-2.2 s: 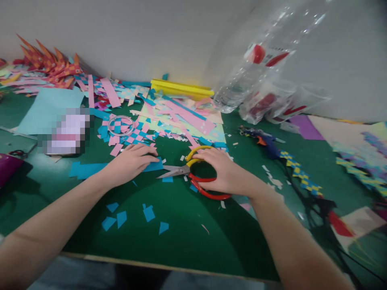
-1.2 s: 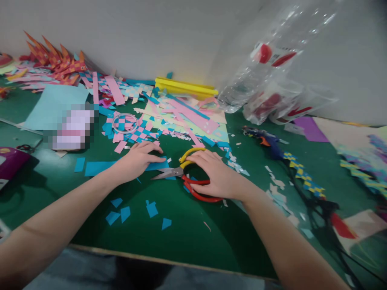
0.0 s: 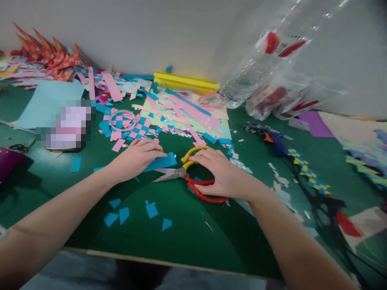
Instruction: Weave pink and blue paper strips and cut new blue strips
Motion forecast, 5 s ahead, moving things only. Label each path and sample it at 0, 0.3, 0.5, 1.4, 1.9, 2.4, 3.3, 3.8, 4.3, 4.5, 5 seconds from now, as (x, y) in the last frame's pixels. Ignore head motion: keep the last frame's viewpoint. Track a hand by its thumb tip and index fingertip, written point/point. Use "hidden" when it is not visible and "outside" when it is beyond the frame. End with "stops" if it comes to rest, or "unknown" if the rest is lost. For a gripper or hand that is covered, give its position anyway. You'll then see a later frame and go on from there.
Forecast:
red and yellow scissors: (187, 173) (194, 169) (197, 168) (184, 172) (184, 178) (197, 167) (192, 171) (190, 170) (184, 170) stops
blue paper strip: (151, 164) (154, 161) (158, 162) (158, 163) (162, 160) (155, 162) (157, 158) (162, 158) (169, 160) stops
left hand: (154, 156)/(166, 158) (151, 157)/(159, 163) (150, 158)/(166, 163) (145, 157)/(169, 156) (156, 155)/(170, 152) (147, 154)/(156, 158) (149, 153)/(161, 151) (152, 158)/(163, 160) (153, 163)/(172, 164) stops
right hand: (195, 183)/(186, 164) (202, 181)/(192, 163) (205, 179)/(196, 162) (190, 184)/(185, 165) (191, 188)/(184, 170) (205, 180)/(198, 164) (200, 184)/(192, 166) (197, 182)/(192, 161) (193, 181)/(185, 160) stops

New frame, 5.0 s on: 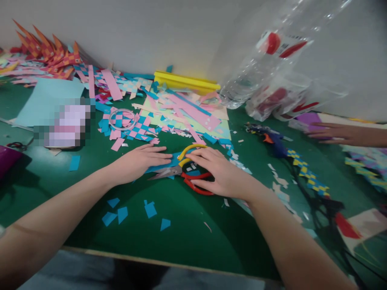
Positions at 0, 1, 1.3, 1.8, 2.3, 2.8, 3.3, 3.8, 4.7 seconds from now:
red and yellow scissors: (184, 170) (190, 169) (189, 170) (188, 170) (189, 172) (183, 174) (181, 175) (178, 178) (220, 141)
left hand: (153, 163)/(173, 164) (154, 161)/(165, 160) (152, 161)/(164, 161) (147, 159)/(166, 159) (148, 160)/(166, 160) (152, 161)/(167, 161) (151, 160)/(167, 162) (153, 162)/(166, 163) (155, 167)/(158, 150)
right hand: (193, 180)/(182, 160) (199, 180)/(192, 164) (197, 180)/(189, 163) (197, 179)/(188, 163) (197, 181)/(191, 167) (190, 185)/(186, 170) (189, 186)/(182, 170) (185, 190)/(179, 173) (218, 146)/(225, 134)

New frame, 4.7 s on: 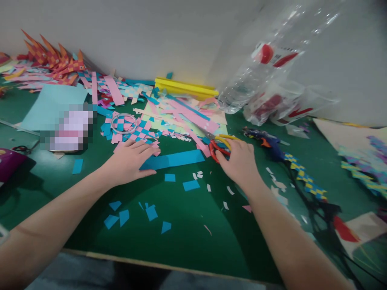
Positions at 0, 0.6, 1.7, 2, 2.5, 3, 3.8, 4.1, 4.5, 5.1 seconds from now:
blue paper strip: (172, 160) (172, 164) (168, 162) (169, 153) (167, 150) stops
blue paper strip: hidden (139, 150) (147, 134) (148, 135) (167, 170) (174, 158) (176, 172) (158, 151) (150, 141) (139, 146)
left hand: (156, 170)/(159, 153) (143, 146)/(144, 150) (133, 139)/(139, 134) (138, 140)/(141, 134) (159, 160)/(166, 158) (155, 163)/(158, 162) (167, 167)/(161, 171) (160, 158)/(152, 170) (145, 138)/(145, 149) (159, 162)/(161, 146)
right hand: (218, 150)/(224, 139) (200, 163)/(203, 142) (190, 172)/(184, 163) (188, 172)/(183, 154) (178, 189)/(175, 157) (193, 167)/(189, 152) (182, 156)/(176, 147) (164, 145)/(166, 122) (166, 150)/(166, 150) (160, 158)/(163, 150)

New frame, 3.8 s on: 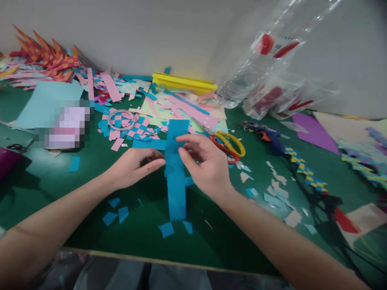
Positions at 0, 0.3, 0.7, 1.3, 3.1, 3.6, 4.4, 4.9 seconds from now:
blue paper strip: (175, 168) (156, 146) (148, 136) (137, 142) (128, 102) (172, 96) (203, 115) (202, 144)
left hand: (166, 162)/(160, 167) (159, 153)/(151, 167) (143, 133)/(143, 145) (157, 157)/(159, 141) (154, 148)/(151, 147) (156, 147)/(155, 148) (158, 156)/(155, 156) (156, 155)/(155, 158)
right hand: (181, 150)/(174, 141) (162, 139)/(163, 116) (164, 145)/(165, 146) (158, 153)/(161, 145) (153, 159)/(154, 160) (159, 150)/(159, 161) (160, 150)/(162, 152) (158, 151)/(162, 149)

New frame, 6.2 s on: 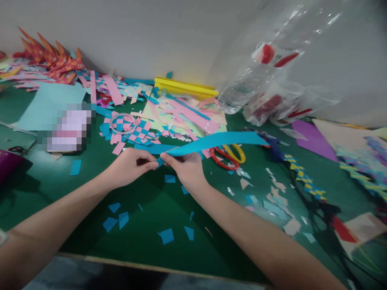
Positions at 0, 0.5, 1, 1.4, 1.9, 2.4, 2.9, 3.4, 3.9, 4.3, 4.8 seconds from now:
blue paper strip: (210, 142) (210, 140) (212, 142) (215, 143) (216, 145) (207, 140) (187, 144) (188, 145) (170, 148) (165, 163) (161, 169)
left hand: (159, 164)/(156, 170) (159, 165)/(155, 171) (159, 166)/(155, 170) (159, 167)/(153, 171) (160, 165)/(156, 169) (161, 165)/(155, 168) (153, 181)/(147, 181) (161, 169)/(158, 172) (155, 169)/(148, 174) (161, 162)/(157, 163) (159, 158)/(150, 162)
right hand: (160, 154)/(165, 163) (161, 154)/(164, 163) (160, 154)/(164, 164) (159, 155)/(162, 161) (162, 154)/(168, 164) (159, 156)/(164, 163) (171, 145)/(169, 149) (163, 154)/(161, 159) (170, 145)/(167, 156) (160, 161)/(162, 170) (153, 169)/(171, 178)

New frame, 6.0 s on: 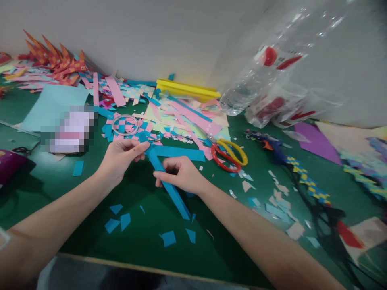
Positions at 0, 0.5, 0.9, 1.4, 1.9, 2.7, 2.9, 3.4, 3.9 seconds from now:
blue paper strip: (161, 172) (164, 169) (165, 172) (164, 171) (157, 156) (147, 147) (147, 149) (148, 145) (147, 144)
left hand: (150, 145)/(143, 155) (153, 149)/(148, 158) (151, 146)/(145, 152) (146, 142)/(144, 146) (141, 135)/(139, 141) (147, 141)/(140, 152) (147, 142)/(140, 152) (162, 160)/(153, 165) (159, 155)/(149, 164)
right hand: (153, 176)/(162, 181) (154, 168)/(167, 174) (154, 169)/(166, 175) (154, 167)/(160, 175) (156, 165)/(157, 171) (156, 165)/(152, 169) (156, 166)/(152, 171) (158, 164)/(155, 170) (157, 165)/(156, 170)

